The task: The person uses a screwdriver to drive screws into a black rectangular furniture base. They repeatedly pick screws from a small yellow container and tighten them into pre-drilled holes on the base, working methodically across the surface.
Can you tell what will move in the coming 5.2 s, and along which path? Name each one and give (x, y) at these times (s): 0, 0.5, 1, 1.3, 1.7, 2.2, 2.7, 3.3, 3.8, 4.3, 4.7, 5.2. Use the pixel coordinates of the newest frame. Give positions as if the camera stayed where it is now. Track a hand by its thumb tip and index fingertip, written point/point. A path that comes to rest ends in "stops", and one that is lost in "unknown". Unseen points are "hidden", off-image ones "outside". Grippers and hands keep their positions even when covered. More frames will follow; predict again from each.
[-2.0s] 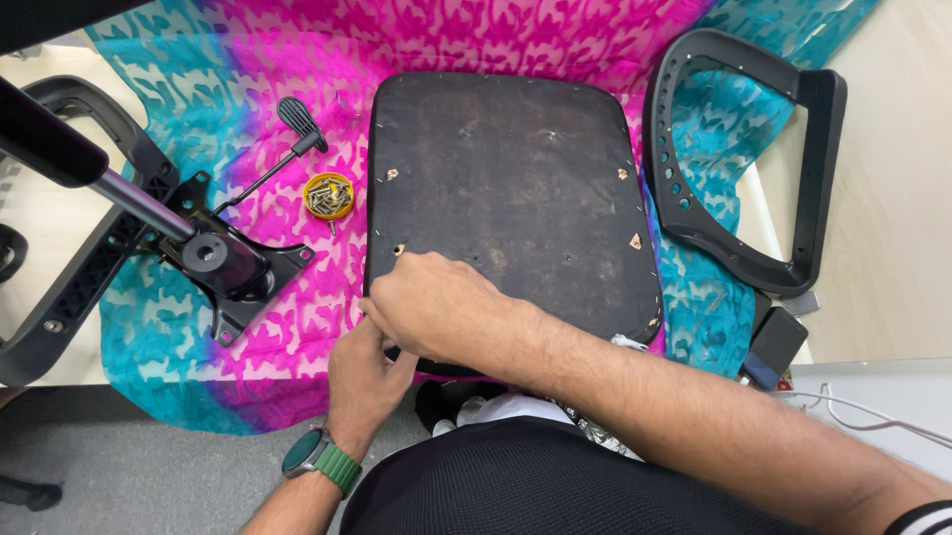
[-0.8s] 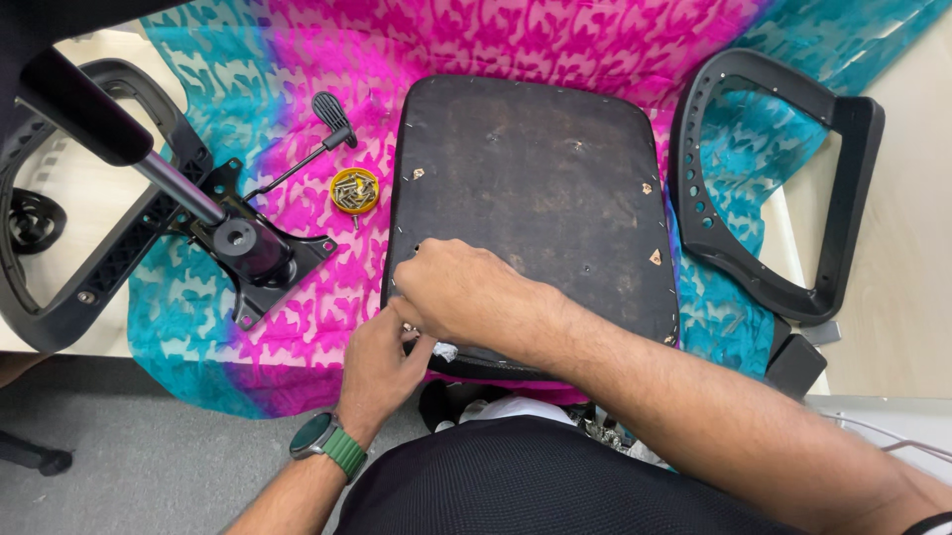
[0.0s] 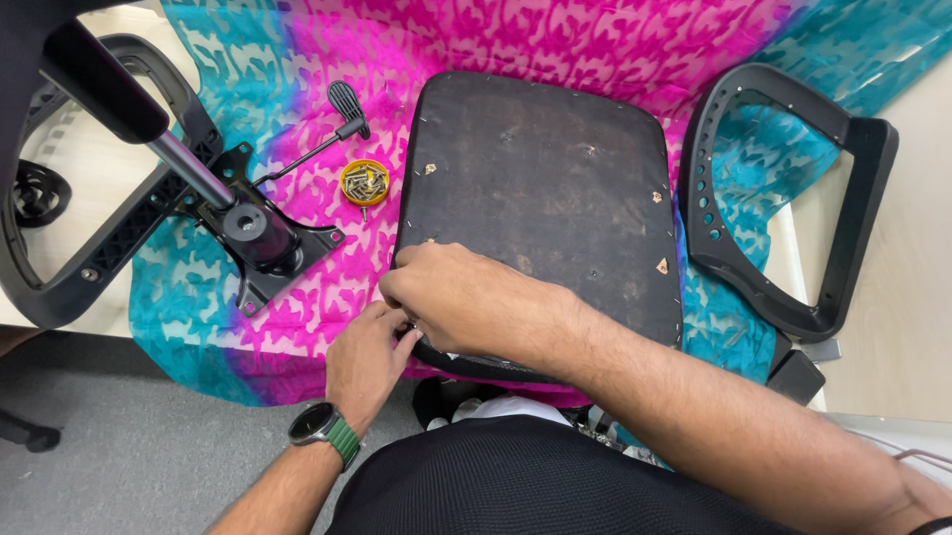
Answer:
left hand: (414, 336)/(405, 322) (417, 333)/(406, 323) (416, 330)/(404, 333) (418, 328)/(407, 331) (420, 323)/(411, 322) (422, 319)/(409, 322) (417, 322)/(423, 314) (421, 319)/(413, 321) (421, 321)/(414, 313) (417, 324)/(418, 317) (419, 325)/(412, 326) (417, 326)/(407, 328)
right hand: (416, 321)/(416, 308) (408, 314)/(415, 304) (398, 310)/(416, 305) (400, 314)/(416, 303) (420, 309)/(422, 299) (408, 307)/(435, 310) (399, 309)/(423, 295) (404, 295)/(428, 286) (400, 290)/(436, 288) (404, 307)/(412, 296) (399, 301)/(416, 296) (410, 329)/(411, 322)

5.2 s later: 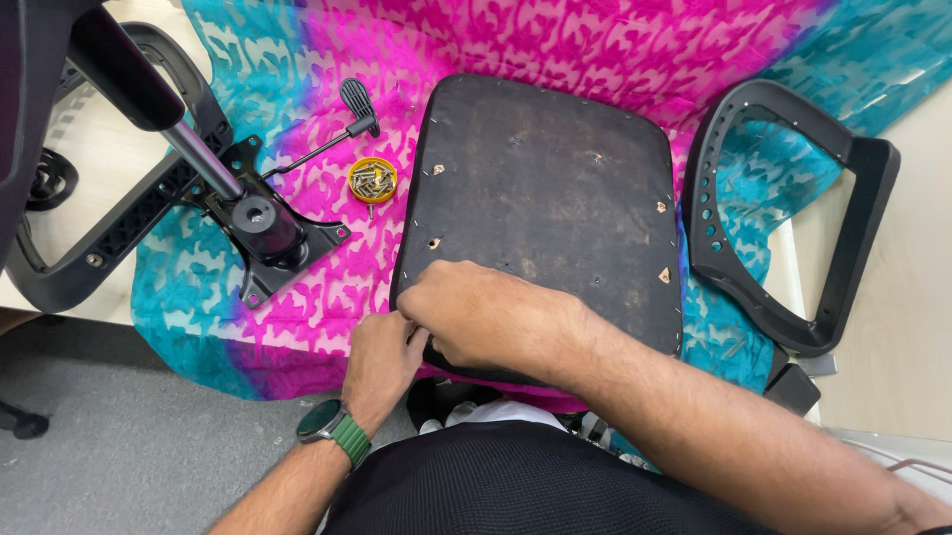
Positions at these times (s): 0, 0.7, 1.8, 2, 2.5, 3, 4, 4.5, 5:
black-handled screwdriver: hidden (412, 290) hidden hidden hidden (422, 316) (467, 225) (515, 235) (518, 241)
right hand: (424, 327)/(425, 320) (400, 314)/(441, 301) (422, 308)/(427, 293) (404, 298)/(438, 302) (400, 303)/(432, 296) (429, 301)/(446, 289) (486, 231)/(476, 218) (522, 250)/(513, 231) (526, 249)/(514, 237)

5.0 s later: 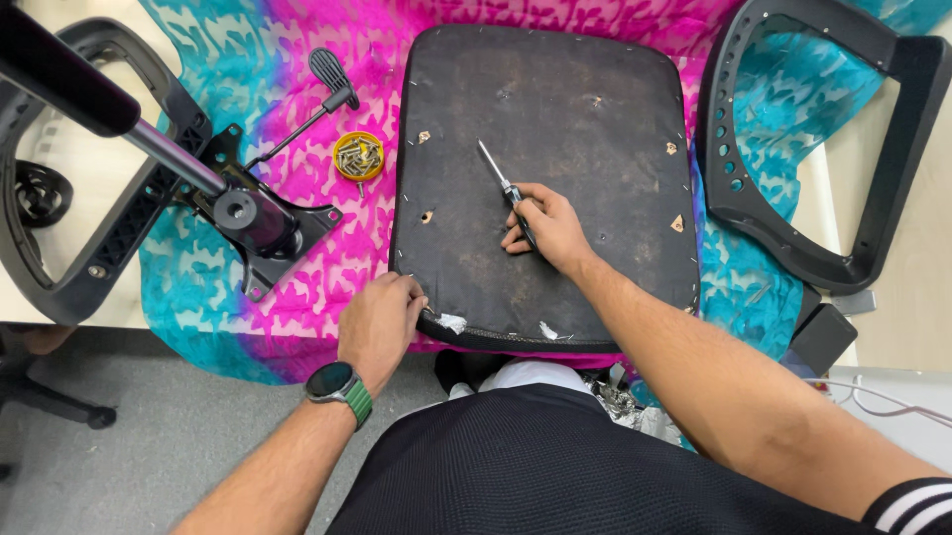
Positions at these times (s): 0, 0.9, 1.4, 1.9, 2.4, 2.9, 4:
black-handled screwdriver: (512, 195) (508, 189) (509, 189) (505, 196) (456, 228) (454, 217) (421, 248)
left hand: (423, 301)/(414, 301) (423, 294)/(412, 297) (406, 306)/(407, 295) (426, 287)/(417, 290) (423, 287)/(413, 287) (427, 283)/(422, 265) (428, 293)/(412, 286)
right hand: (520, 203)/(508, 191) (519, 194)/(502, 185) (519, 193)/(501, 184) (513, 208)/(499, 187) (477, 242)/(463, 218) (436, 240)/(438, 201) (416, 276)/(405, 239)

